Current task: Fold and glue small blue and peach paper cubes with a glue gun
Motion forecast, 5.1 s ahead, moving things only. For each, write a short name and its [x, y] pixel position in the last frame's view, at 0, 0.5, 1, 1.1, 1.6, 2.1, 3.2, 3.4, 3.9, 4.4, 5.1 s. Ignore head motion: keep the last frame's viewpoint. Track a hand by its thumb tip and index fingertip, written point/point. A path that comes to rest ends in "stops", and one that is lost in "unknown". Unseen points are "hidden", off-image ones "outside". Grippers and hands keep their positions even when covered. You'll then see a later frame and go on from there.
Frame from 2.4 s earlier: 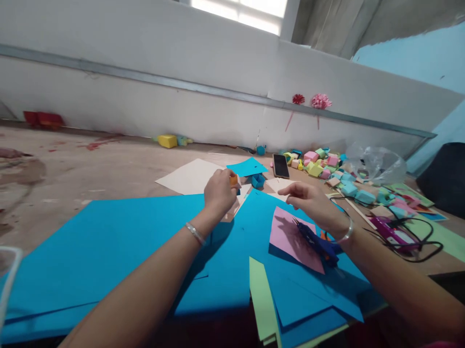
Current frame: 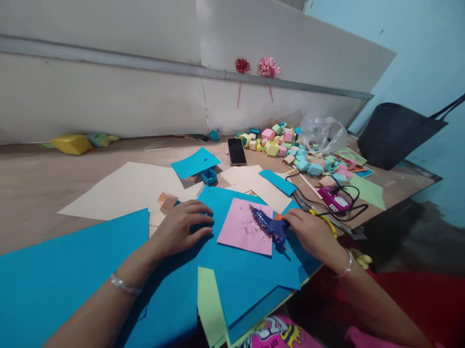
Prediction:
dark blue glue gun: [270, 226] [296, 153] hidden hidden hidden [290, 174] stops
pink paper sheet: [246, 228] [275, 148] [269, 168] stops
peach paper strip: hidden hidden hidden [235, 178] [260, 154] [239, 234] [224, 245] [224, 245] [226, 243] [230, 242] [223, 245]
left hand: [212, 227]/[215, 224] [213, 232]/[214, 231] [212, 234]/[212, 233] [212, 235]/[212, 233] [212, 234]/[210, 233] [212, 220]/[209, 192] [207, 243]/[211, 249] [210, 245]/[207, 255] [209, 251]/[208, 256] [209, 249]/[203, 259] [181, 264]/[181, 272]
right hand: [293, 223]/[283, 221] [307, 158]/[305, 154] [251, 179]/[250, 173] [243, 184]/[241, 178] [244, 149]/[245, 149] [232, 237]/[240, 234] [239, 234]/[242, 240] [242, 240]/[239, 239] [246, 236]/[241, 239] [258, 236]/[250, 234] [261, 236]/[253, 231]

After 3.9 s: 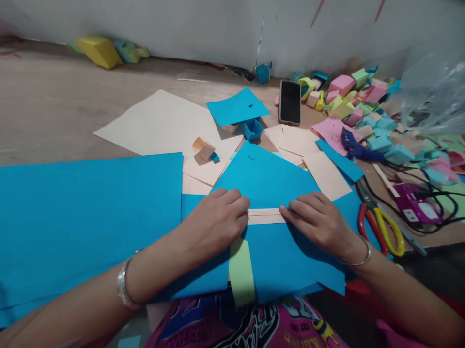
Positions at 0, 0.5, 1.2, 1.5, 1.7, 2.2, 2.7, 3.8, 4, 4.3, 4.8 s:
left hand: [244, 218]/[242, 222] [246, 217]/[236, 224] [214, 224]/[213, 230] [275, 228]/[276, 218] [285, 232]/[285, 217] [246, 233]/[254, 207] [213, 228]/[217, 211] [247, 227]/[263, 204] [248, 229]/[262, 207] [241, 221]/[249, 215] [251, 216]/[244, 216]
right hand: [290, 216]/[282, 216] [303, 219]/[293, 213] [307, 220]/[297, 211] [304, 223]/[297, 213] [300, 225]/[291, 213] [304, 224]/[286, 209] [305, 224]/[286, 208] [335, 216]/[323, 210] [306, 210]/[298, 203] [296, 213]/[296, 213] [298, 210]/[298, 213]

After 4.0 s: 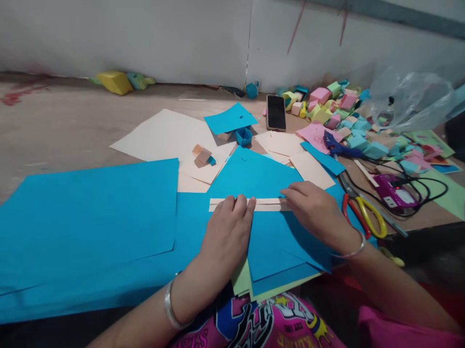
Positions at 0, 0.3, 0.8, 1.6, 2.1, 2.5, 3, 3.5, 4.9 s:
left hand: [241, 218]/[254, 200] [234, 210]/[242, 206] [244, 207]/[238, 208] [239, 203]/[240, 212] [237, 209]/[238, 216] [237, 213]/[237, 213] [222, 218]/[219, 224] [221, 230]/[222, 219] [254, 218]/[239, 196]
right hand: [291, 199]/[285, 195] [285, 204]/[285, 204] [285, 201]/[286, 203] [291, 202]/[291, 208] [290, 207]/[288, 210] [291, 210]/[287, 209] [298, 216]/[287, 210] [300, 218]/[288, 209] [306, 211]/[292, 205]

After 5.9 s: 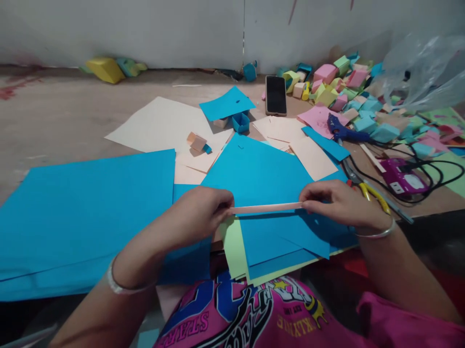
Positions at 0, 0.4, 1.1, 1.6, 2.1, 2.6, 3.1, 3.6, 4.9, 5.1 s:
peach paper strip: [266, 208] [265, 198] [264, 198] [266, 197] [268, 196] [268, 200] [270, 203] [273, 206] [268, 206] [254, 136]
left hand: [231, 211]/[227, 219] [232, 198]/[232, 200] [245, 213]/[255, 199] [243, 212]/[254, 197] [242, 210]/[251, 200] [244, 204]/[251, 201] [263, 222]/[265, 203] [292, 264]/[273, 210] [261, 253]/[253, 209] [234, 201]/[230, 177]
right hand: [303, 202]/[300, 206] [301, 193]/[298, 195] [280, 206]/[267, 189] [303, 204]/[287, 188] [317, 189]/[303, 177] [309, 196]/[299, 199] [309, 207]/[298, 199] [314, 210]/[299, 202] [302, 198]/[303, 201] [306, 158]/[313, 160]

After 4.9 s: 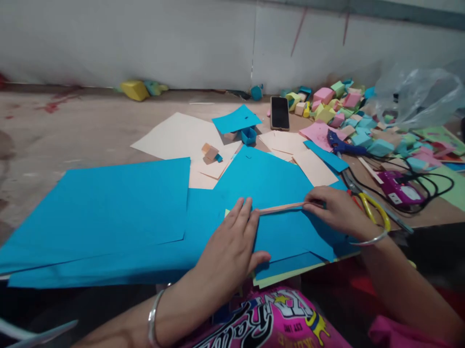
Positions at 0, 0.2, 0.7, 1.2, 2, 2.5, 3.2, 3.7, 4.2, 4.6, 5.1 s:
peach paper strip: [273, 210] [262, 147] [215, 140] [227, 153] [224, 143] [227, 141] [244, 137] [252, 141] [248, 146] [246, 162] [250, 160]
left hand: [266, 253]/[260, 211] [248, 197]/[245, 178] [238, 157]/[235, 167] [248, 174]/[242, 174] [255, 181]/[249, 177] [253, 184]/[250, 178] [255, 185]/[252, 177] [257, 186]/[250, 183] [254, 186]/[252, 185] stops
right hand: [305, 204]/[306, 206] [307, 166]/[314, 168] [239, 168]/[240, 176] [248, 183]/[245, 187] [246, 183]/[250, 185] [247, 182]/[252, 176] [248, 183]/[253, 185] [249, 183]/[255, 182] [255, 183]/[252, 182] stops

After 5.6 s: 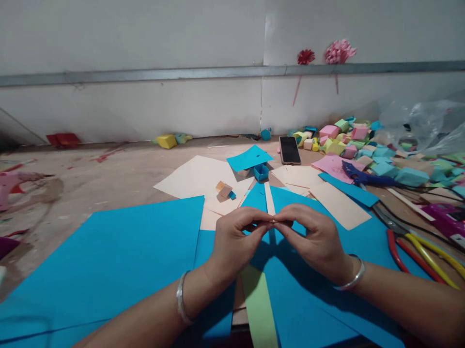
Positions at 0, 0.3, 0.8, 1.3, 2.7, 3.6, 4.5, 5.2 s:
peach paper strip: [270, 200] [273, 201] [276, 198] [267, 181] [257, 182] [270, 180] [257, 183] [318, 263]
left hand: [273, 223]/[274, 221] [272, 225]/[274, 224] [275, 223]/[272, 214] [275, 221]/[266, 215] [275, 221]/[271, 224] [278, 228]/[273, 230] [280, 226]/[274, 229] [273, 233]/[272, 229]

